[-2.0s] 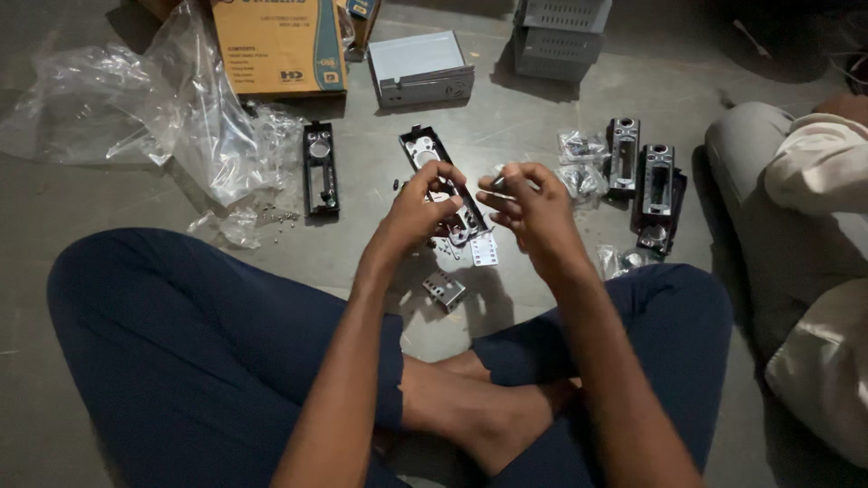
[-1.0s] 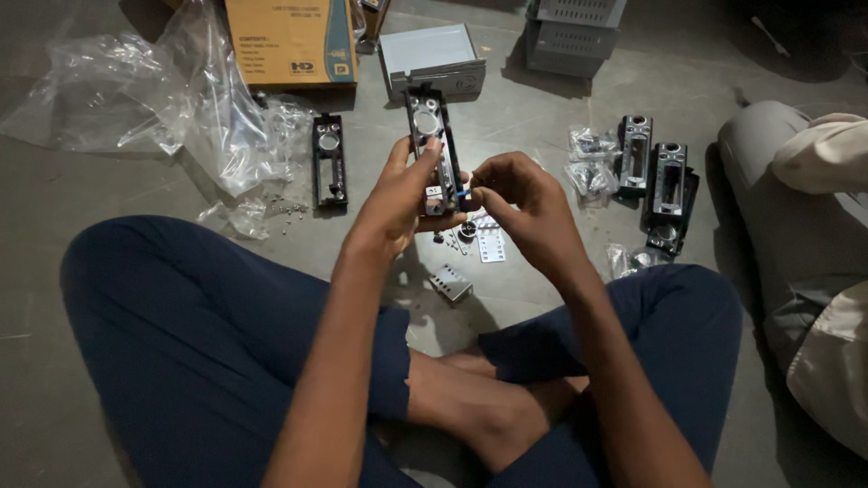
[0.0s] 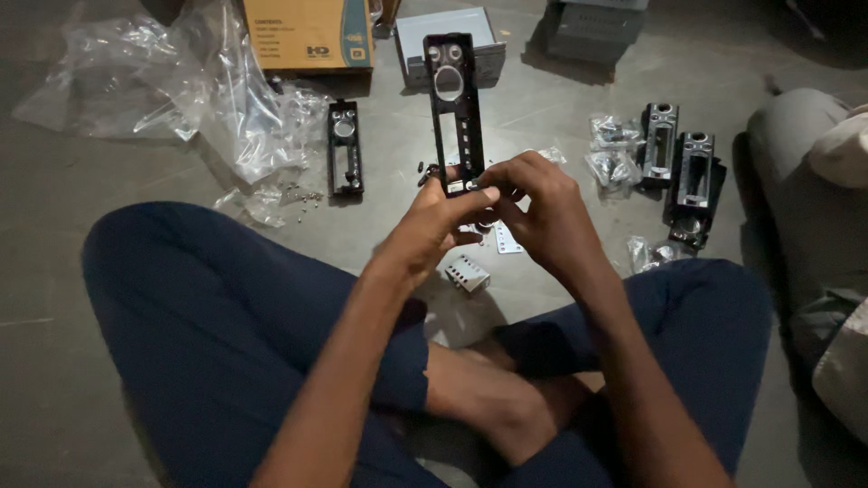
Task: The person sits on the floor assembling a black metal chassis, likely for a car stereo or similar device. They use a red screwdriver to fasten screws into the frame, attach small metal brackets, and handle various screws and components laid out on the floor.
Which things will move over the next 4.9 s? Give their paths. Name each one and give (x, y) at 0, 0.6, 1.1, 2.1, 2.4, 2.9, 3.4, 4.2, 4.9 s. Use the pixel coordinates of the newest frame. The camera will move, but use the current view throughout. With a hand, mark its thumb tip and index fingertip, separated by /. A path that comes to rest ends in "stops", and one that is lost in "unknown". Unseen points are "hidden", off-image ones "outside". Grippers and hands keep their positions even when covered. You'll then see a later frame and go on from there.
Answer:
black stereo faceplate frame: (456, 115) (404, 113) (412, 107) (452, 104) (473, 112) (497, 119) (499, 117) (482, 133) (467, 145)
left hand: (492, 191)/(476, 173) (446, 179)/(429, 170) (454, 181)/(434, 168) (484, 182)/(467, 169) (490, 193)/(471, 178) (488, 206)/(462, 168) (487, 211)/(456, 170) (497, 209)/(477, 199) (496, 202)/(489, 200)
right hand: (492, 199)/(489, 178) (505, 237)/(491, 222) (479, 239)/(475, 229) (505, 173)/(508, 166) (497, 185)/(493, 173) (486, 192)/(486, 178) (484, 193)/(486, 184) (495, 191)/(513, 187) (492, 190)/(498, 193)

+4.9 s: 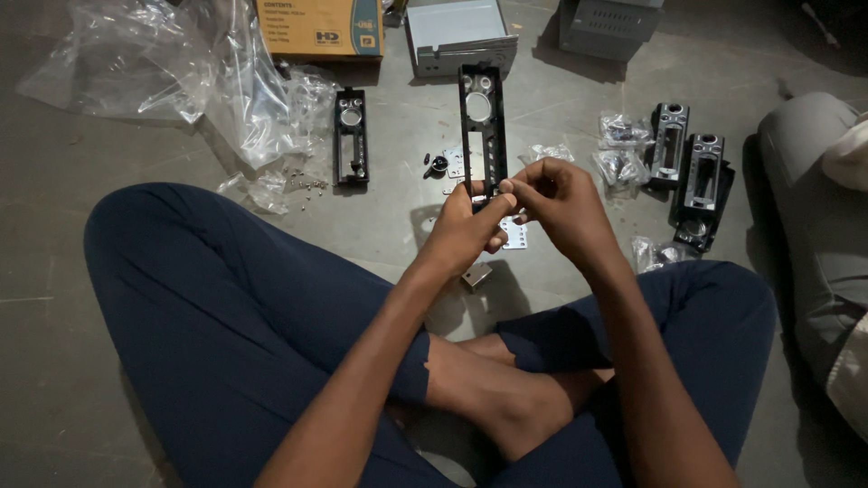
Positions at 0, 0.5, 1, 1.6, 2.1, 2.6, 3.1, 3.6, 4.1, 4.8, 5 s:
black stereo faceplate frame: (483, 136) (557, 182) (488, 116) (476, 117) (483, 117) (485, 120) (493, 120) (509, 126) (517, 132) stops
left hand: (510, 196)/(502, 193) (499, 222)/(493, 181) (502, 190)/(474, 176) (502, 187)/(485, 179) (504, 191)/(485, 180) (505, 192)/(485, 179) (505, 195)/(490, 181) (512, 204)/(484, 187) (512, 208)/(487, 189) (512, 211)/(485, 188) (509, 215)/(483, 196)
right hand: (507, 183)/(512, 186) (510, 190)/(496, 195) (529, 198)/(515, 184) (536, 197)/(524, 186) (547, 169)/(534, 177) (534, 168)/(523, 159) (513, 182)/(513, 172) (512, 191)/(509, 177) (511, 192)/(509, 179) (509, 197)/(506, 179) (506, 199)/(507, 184)

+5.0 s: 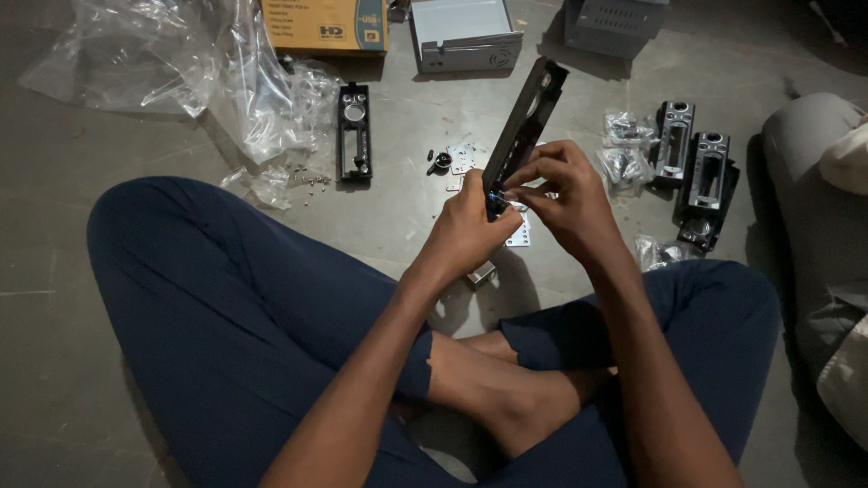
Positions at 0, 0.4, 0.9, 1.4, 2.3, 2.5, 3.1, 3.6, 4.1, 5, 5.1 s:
black stereo faceplate frame: (523, 136) (533, 141) (533, 144) (527, 148) (512, 147) (513, 147) (515, 151) (512, 149) (494, 147) stops
small blue-tipped component: (496, 197) (500, 201) (505, 207) (510, 212) hidden hidden (506, 215) (498, 210) hidden hidden hidden
left hand: (514, 212)/(487, 193) (515, 218)/(487, 194) (514, 221)/(487, 200) (528, 220)/(505, 203) (529, 214)/(514, 206) (529, 214)/(511, 204) (530, 220)/(512, 209) (520, 217)/(494, 201) (522, 206)/(510, 202) (528, 203)/(515, 210) (528, 206)/(517, 211)
right hand: (510, 196)/(511, 181) (515, 197)/(530, 184) (518, 193)/(535, 188) (525, 200)/(540, 198) (528, 199)/(541, 196) (529, 198)/(541, 195) (527, 205)/(540, 201) (505, 198)/(523, 203) (521, 194)/(529, 201) (559, 210)/(580, 211) (554, 218)/(577, 209)

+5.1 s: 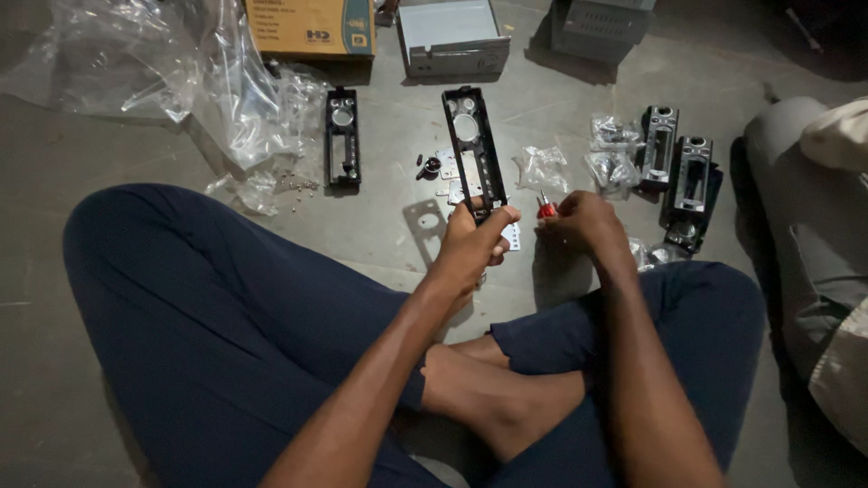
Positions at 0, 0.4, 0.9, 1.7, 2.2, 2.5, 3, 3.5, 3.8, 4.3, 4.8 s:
black stereo faceplate frame: (475, 152) (472, 150) (471, 149) (494, 146) (493, 133) (495, 131) (493, 120) (486, 117) (492, 117) (501, 114) (497, 129)
red screwdriver: (547, 211) (549, 176) (535, 194) (524, 199) (513, 193) (504, 201) (494, 199) (483, 199) (500, 198) (496, 196) (481, 202)
left hand: (515, 212)/(504, 217) (512, 207)/(497, 209) (510, 205)/(495, 204) (511, 215)/(485, 198) (496, 203)/(472, 174) (486, 202)/(464, 161) (478, 198)/(460, 160) (474, 196)/(456, 154) (472, 194)/(457, 153) (474, 194)/(461, 153) (474, 198)/(458, 159)
right hand: (540, 223)/(563, 214) (550, 184)/(555, 168) (533, 203)/(535, 177) (534, 183)/(534, 200) (515, 195)/(526, 200) (515, 176)/(510, 222) (507, 173)/(497, 223) (490, 189)/(498, 202) (491, 193)/(494, 206) (509, 174)/(490, 211) (484, 187)/(491, 207)

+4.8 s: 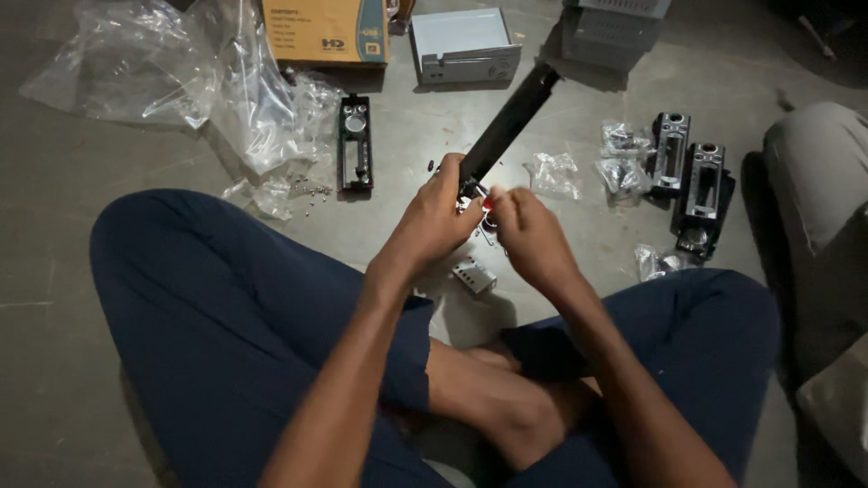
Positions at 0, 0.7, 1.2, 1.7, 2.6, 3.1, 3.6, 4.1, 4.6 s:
red screwdriver: (490, 202) (500, 195) (498, 192) (502, 197) (502, 203) (501, 198) (509, 207) (504, 213) (493, 212)
left hand: (483, 198)/(468, 160) (483, 190)/(469, 160) (487, 196)/(461, 180) stops
right hand: (493, 188)/(500, 207) (512, 174)/(498, 213) (493, 195)/(510, 201) (501, 203)/(514, 198) (500, 205)/(512, 208) (501, 211)/(515, 207) (500, 206)/(506, 207) (513, 186)/(516, 230) (503, 194)/(497, 219)

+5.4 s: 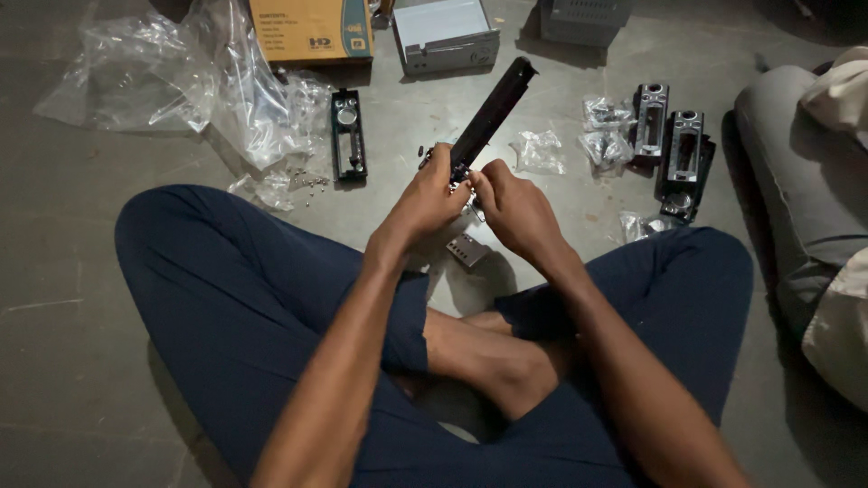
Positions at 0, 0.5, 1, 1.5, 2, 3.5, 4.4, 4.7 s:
black stereo faceplate frame: (490, 119) (493, 115) (443, 108) (426, 112) (445, 117) (449, 92) (451, 88) (445, 77)
red screwdriver: (476, 182) (481, 181) hidden hidden hidden hidden hidden (528, 195)
left hand: (469, 181)/(452, 156) (468, 183)/(453, 152) (462, 164)/(449, 160) (430, 158)/(439, 163) (445, 158)/(458, 159) (451, 144)/(470, 144) (453, 142)/(471, 142) (444, 138)/(470, 137)
right hand: (477, 178)/(489, 184) (492, 163)/(492, 192) (517, 180)/(530, 177) (497, 178)/(503, 163) (497, 175)/(491, 169) (487, 157)/(487, 131) (479, 158)/(473, 136) (506, 144)/(494, 121)

